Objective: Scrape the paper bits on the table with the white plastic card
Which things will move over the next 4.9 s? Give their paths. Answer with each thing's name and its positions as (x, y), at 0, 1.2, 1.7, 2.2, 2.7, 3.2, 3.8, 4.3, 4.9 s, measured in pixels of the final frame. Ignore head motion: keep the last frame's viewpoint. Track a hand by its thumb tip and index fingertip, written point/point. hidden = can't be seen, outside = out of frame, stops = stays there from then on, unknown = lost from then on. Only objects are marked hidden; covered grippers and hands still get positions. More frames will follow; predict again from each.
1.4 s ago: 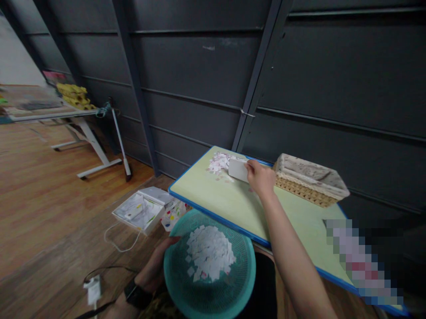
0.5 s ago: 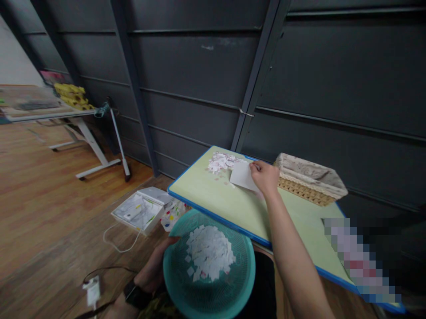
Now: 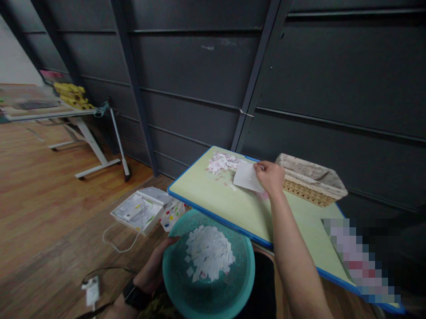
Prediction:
white plastic card: (247, 176) (247, 178) (246, 178) (252, 172) (254, 178) (256, 179) (251, 189) (234, 192) (239, 169)
small white paper scrap: (234, 189) (235, 192) (235, 192) (235, 192) (235, 192) (237, 195) (230, 203) hidden hidden
right hand: (258, 166)/(256, 165) (257, 167)/(254, 166) (255, 166)/(253, 167) (263, 164)/(261, 163) (265, 167)/(262, 167) (266, 168)/(263, 169) (255, 175)/(253, 177) (235, 177)/(234, 178) (251, 165)/(251, 165)

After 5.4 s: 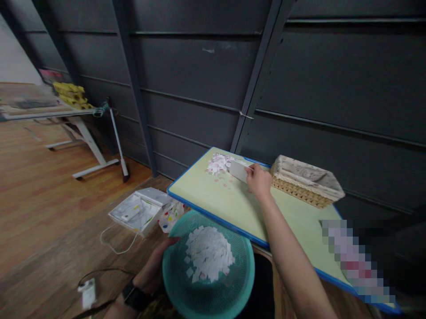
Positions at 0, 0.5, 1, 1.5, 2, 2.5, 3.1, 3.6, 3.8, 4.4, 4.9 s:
white plastic card: (240, 172) (237, 170) (239, 170) (239, 171) (244, 170) (238, 172) (238, 172) (239, 171) (235, 171) (230, 173) (241, 173)
right hand: (249, 170)/(250, 170) (246, 169)/(246, 170) (248, 169)/(248, 170) (248, 169)/(249, 170) (254, 168)/(254, 169) (246, 172)/(246, 173) (246, 171)/(247, 173) (248, 170)/(248, 171) (245, 172)/(245, 172) (241, 174)/(240, 175) (252, 171)/(252, 174)

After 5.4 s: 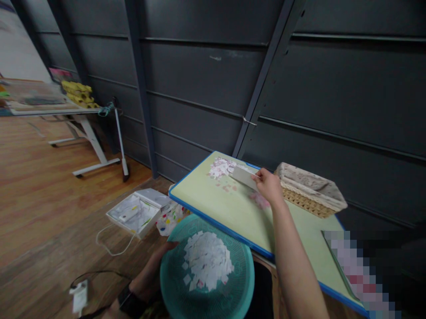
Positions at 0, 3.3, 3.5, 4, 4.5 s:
white plastic card: (245, 177) (234, 174) stops
left hand: (181, 247)/(184, 249) (186, 256)/(193, 255) (185, 258)/(192, 260) stops
right hand: (254, 177)/(255, 180) (244, 169)/(243, 167) (243, 170)/(241, 167) stops

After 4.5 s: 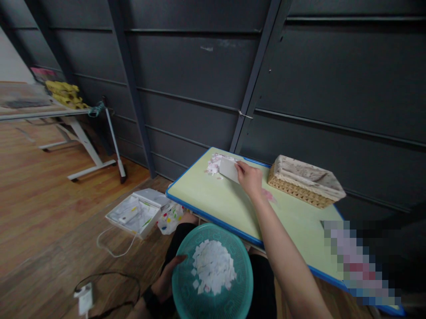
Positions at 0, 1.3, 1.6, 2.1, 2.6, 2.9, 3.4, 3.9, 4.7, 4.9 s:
white plastic card: (230, 170) (245, 176) (244, 177) (240, 187) (235, 199) (235, 199) (236, 203) (236, 170) (226, 174) (229, 174)
teal plastic colander: (213, 273) (213, 272) (213, 272) (208, 263) (210, 265) stops
small white paper scrap: hidden (228, 186) (228, 186) (221, 200) (219, 222) (219, 221) (219, 226) hidden hidden hidden
left hand: (188, 257)/(196, 258) (187, 255)/(196, 256) (187, 253)/(196, 255) (181, 242)/(188, 240) (179, 242)/(188, 241) (180, 240)/(188, 240) (179, 241)/(187, 239) (180, 242)/(182, 247) (179, 243)/(184, 245) (180, 244)/(186, 243)
right hand: (238, 166)/(237, 163) (255, 167)/(253, 166) (254, 169)/(250, 168) (246, 175)/(242, 177) (237, 186)/(236, 189) (237, 187)/(236, 189) (237, 190)/(234, 190) (245, 166)/(245, 166) (235, 171)/(233, 169) (238, 169)/(236, 167)

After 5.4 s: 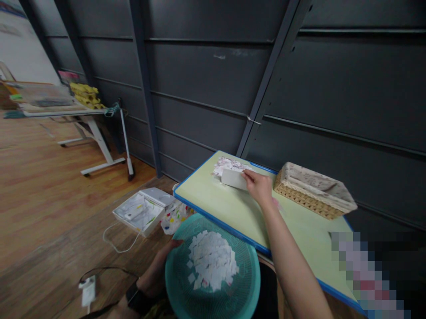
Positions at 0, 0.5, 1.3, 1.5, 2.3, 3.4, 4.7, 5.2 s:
white plastic card: (234, 179) (232, 178) (230, 183) (231, 181) (223, 194) (239, 174) (231, 178) (224, 179)
teal plastic colander: (212, 269) (213, 269) (212, 269) (211, 267) (204, 262) (205, 264) (207, 270) (208, 269)
left hand: (185, 244)/(192, 242) (185, 244)/(191, 245) (184, 241)/(191, 242) (183, 240)/(190, 239) (177, 237)/(180, 242) (180, 240)/(183, 240) (183, 245)/(189, 242) (183, 246)/(185, 250)
right hand: (244, 175)/(241, 172) (242, 175)/(239, 172) (239, 176)/(236, 174) (240, 176)/(236, 174) (230, 185)/(229, 186) (250, 170)/(249, 170) (241, 177)/(240, 179) (235, 180)/(235, 183)

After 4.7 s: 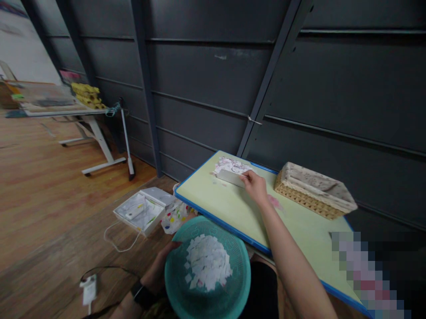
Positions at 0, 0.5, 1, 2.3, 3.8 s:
white plastic card: (231, 178) (224, 179) (221, 173) (227, 180) (257, 185)
left hand: (184, 244)/(190, 241) (184, 245)/(185, 249) unknown
right hand: (242, 177)/(241, 179) (236, 180)/(235, 183) (230, 175)/(229, 176) (241, 179)/(242, 183) (262, 200)/(261, 200)

